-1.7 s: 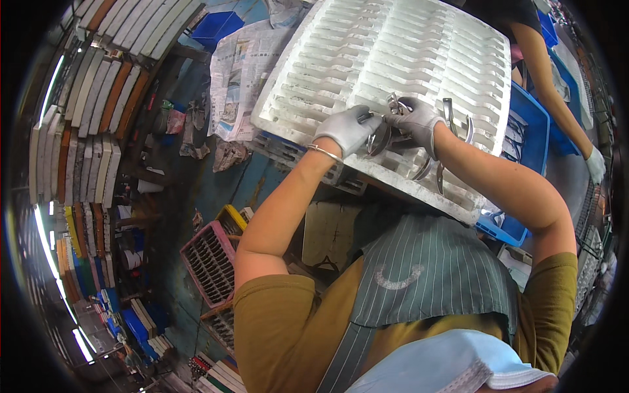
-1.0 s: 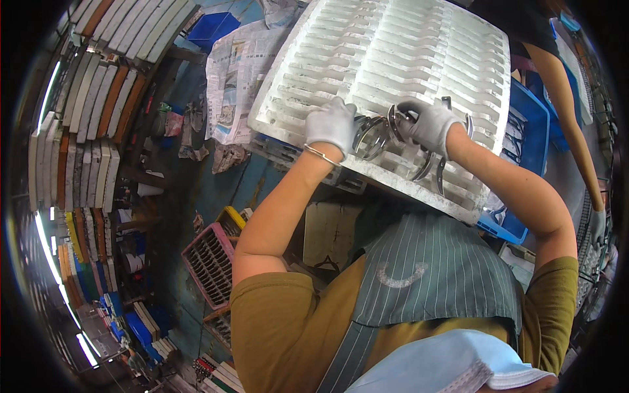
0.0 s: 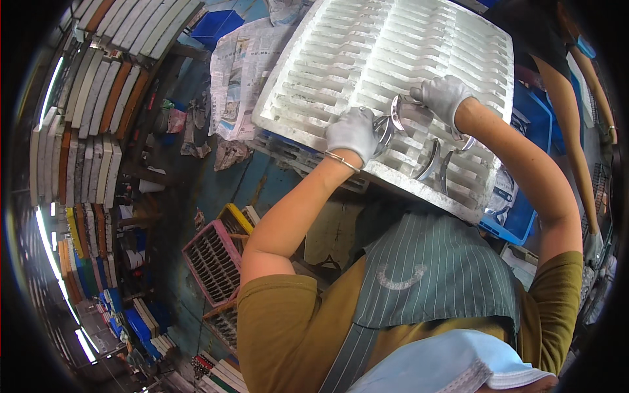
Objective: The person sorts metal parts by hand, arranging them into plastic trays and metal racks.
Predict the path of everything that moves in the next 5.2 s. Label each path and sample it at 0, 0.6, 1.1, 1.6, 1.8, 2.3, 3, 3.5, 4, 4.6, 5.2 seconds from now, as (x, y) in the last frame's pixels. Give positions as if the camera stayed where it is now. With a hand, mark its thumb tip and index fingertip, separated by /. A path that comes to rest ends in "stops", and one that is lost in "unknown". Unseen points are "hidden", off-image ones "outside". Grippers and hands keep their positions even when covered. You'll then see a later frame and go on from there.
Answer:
curved chrome handle: (418, 94) (406, 87) (399, 96) (374, 77) (379, 83) (375, 87) (371, 93) stops
curved chrome handle: (396, 116) (396, 116) (411, 131) (391, 151) (396, 150) (414, 146) (414, 146) (414, 146) (414, 146) hidden hidden
curved chrome handle: (456, 120) (456, 120) (456, 120) (456, 120) (456, 120) (456, 120) (442, 119) (432, 119) (418, 128) (423, 150) (419, 142)
curved chrome handle: (468, 143) (468, 143) (468, 143) (468, 143) (468, 143) (471, 142) (459, 171) (457, 175) (454, 178) (448, 161) (448, 159)
left hand: (375, 133)/(363, 121) (385, 116)/(372, 116) (392, 108)/(385, 84) (376, 77)/(376, 77) (379, 91)/(362, 82) (387, 83)/(375, 74) (441, 121)/(440, 113) (443, 124)/(438, 97) (427, 121)/(427, 108) (427, 143)/(434, 136) (418, 124)/(430, 124)
right hand: (429, 107)/(423, 98) (420, 94)/(417, 82) (425, 122)/(409, 119) (390, 144)/(392, 140) (384, 151)/(387, 150) (473, 143)/(466, 141) (457, 157)/(451, 157) (442, 185)/(440, 178) (440, 169)/(440, 165) (451, 187)/(443, 183) (445, 176)/(444, 176)

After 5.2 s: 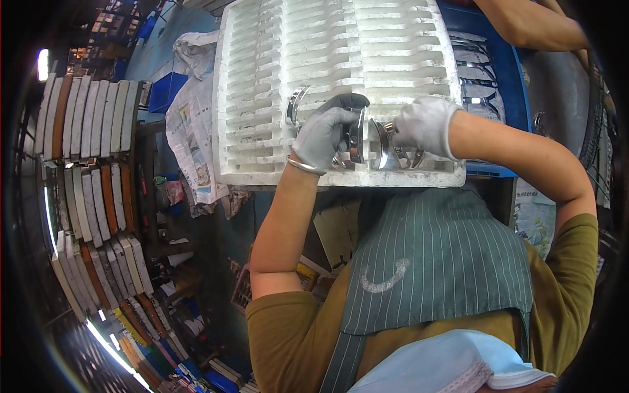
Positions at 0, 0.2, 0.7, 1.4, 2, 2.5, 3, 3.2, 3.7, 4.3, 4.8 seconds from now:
curved chrome handle: (357, 135) (356, 127) (360, 137) (389, 138) hidden hidden hidden hidden hidden hidden hidden
curved chrome handle: hidden hidden hidden hidden (553, 134) (553, 134) (557, 122) (548, 115) (535, 122) (517, 132) (538, 120)
left hand: (350, 115)/(364, 107) (347, 111)/(362, 104) (356, 117)/(363, 109) (378, 128)/(381, 118) (382, 128)/(382, 105) (439, 130)/(418, 96) (448, 131)/(434, 97) (458, 138)/(450, 99) (452, 133)/(435, 95) (451, 137)/(434, 101) (471, 127)/(468, 106)
right hand: (408, 148)/(408, 147) (388, 156)/(385, 148) (392, 157)/(389, 159) (408, 130)/(400, 123) (532, 148)/(529, 144) (540, 138)/(542, 132) (543, 124)/(546, 129) (529, 118)/(534, 123) (505, 155)/(506, 154) (505, 147)/(509, 142) (528, 134)/(531, 128)

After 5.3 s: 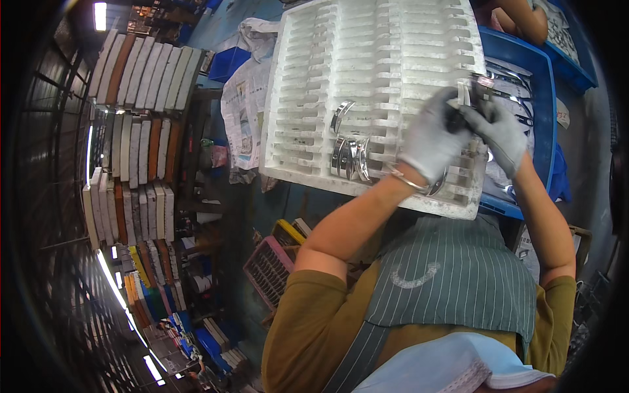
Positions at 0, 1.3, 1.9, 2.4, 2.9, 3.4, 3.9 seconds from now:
curved chrome handle: (466, 94) (349, 113) (360, 105) (356, 109) (352, 112) hidden hidden
curved chrome handle: (481, 88) (355, 81) (355, 73) (357, 83) (355, 120) hidden hidden
left hand: (469, 132)/(451, 96) (353, 119)/(338, 112) (367, 116)/(355, 107) (370, 116)/(364, 96) (343, 104)/(336, 96) (343, 102)/(339, 94) (350, 130)/(343, 108)
right hand: (461, 114)/(466, 108) (357, 98)/(361, 97) (372, 85)/(364, 62) (371, 86)/(369, 76) (378, 123)/(368, 124) (373, 124)/(360, 120) (529, 88)/(524, 78)

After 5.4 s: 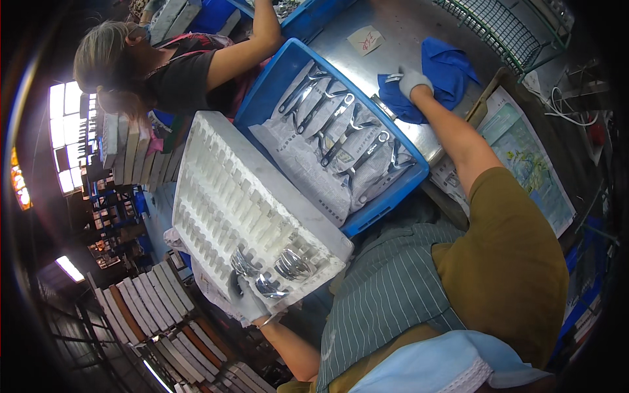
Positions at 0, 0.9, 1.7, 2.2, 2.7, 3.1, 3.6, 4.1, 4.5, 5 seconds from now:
curved chrome handle: (393, 78) (385, 98) (402, 102) (368, 111) (296, 136) (223, 262) (249, 298) (246, 295) (245, 304) (245, 304)
curved chrome handle: (381, 106) (378, 104) hidden hidden (292, 148) (229, 270) (234, 292) (234, 305) (236, 318) (242, 300)
left hand: (240, 279)/(234, 274) (248, 275)/(240, 270) (254, 269)/(248, 261) (256, 281)/(250, 276) (265, 235)/(272, 211) (228, 263)/(230, 251) (252, 296)/(249, 298) (249, 296)/(248, 298) (248, 299)/(241, 287) (248, 297)/(246, 300)
right hand: (404, 80)/(400, 72) (388, 106)/(390, 99) (402, 109)/(400, 98) (392, 102)/(391, 99) (307, 143)/(290, 123) (239, 268)/(226, 246) (227, 275)/(227, 269) (233, 281)/(230, 278) (241, 291)/(233, 291) (237, 263)/(226, 252)

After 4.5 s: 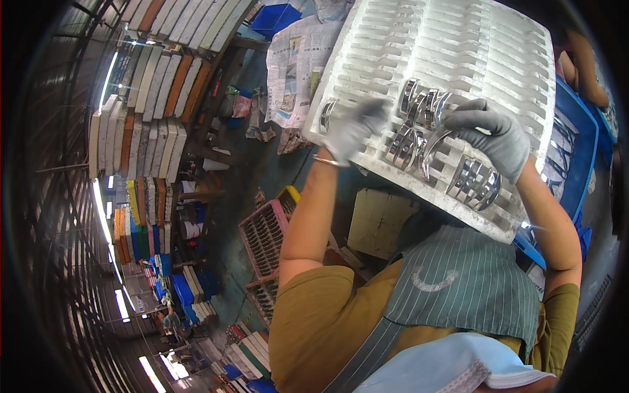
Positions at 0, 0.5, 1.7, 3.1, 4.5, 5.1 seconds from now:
curved chrome handle: (431, 149) (335, 106) (375, 131) stops
left hand: (385, 128)/(382, 105) (345, 113)/(330, 110) (405, 164)/(397, 153) (534, 266)/(541, 256) (536, 230)/(537, 219) (534, 228)/(535, 219)
right hand: (457, 137)/(448, 122) (483, 120)/(481, 96) (575, 240)/(584, 243) (586, 268)/(589, 260) unknown

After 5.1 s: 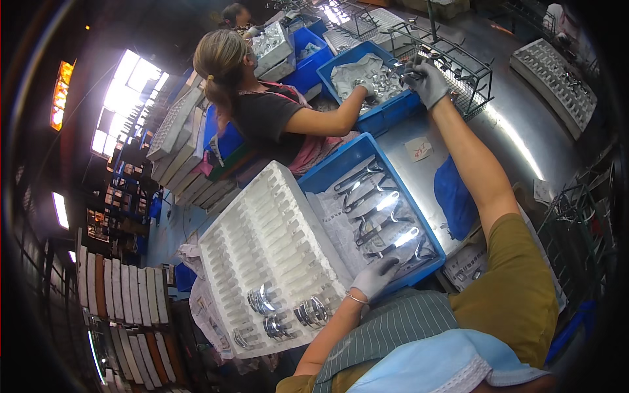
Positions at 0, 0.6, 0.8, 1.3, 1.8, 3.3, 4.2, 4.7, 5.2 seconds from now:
green wire rack with hooks: (444, 69) (447, 72) (456, 74) (472, 83) (468, 93) (469, 111) (460, 124) (457, 132) (467, 150)
left hand: (395, 269)/(394, 261) (394, 270)/(392, 261) (395, 270)/(392, 262) (397, 271)/(396, 263) (391, 274)/(392, 266) (472, 170)/(467, 161) (466, 197)/(466, 187) (470, 206)/(472, 196) (477, 220)/(481, 208)
right hand: (413, 62)/(410, 60) (394, 52)/(393, 51) (393, 47)/(393, 48) (404, 42)/(410, 50) (426, 196)/(423, 197) (497, 101)/(499, 85) (502, 92)/(490, 99) (471, 75)/(464, 81) (470, 67)/(461, 68)

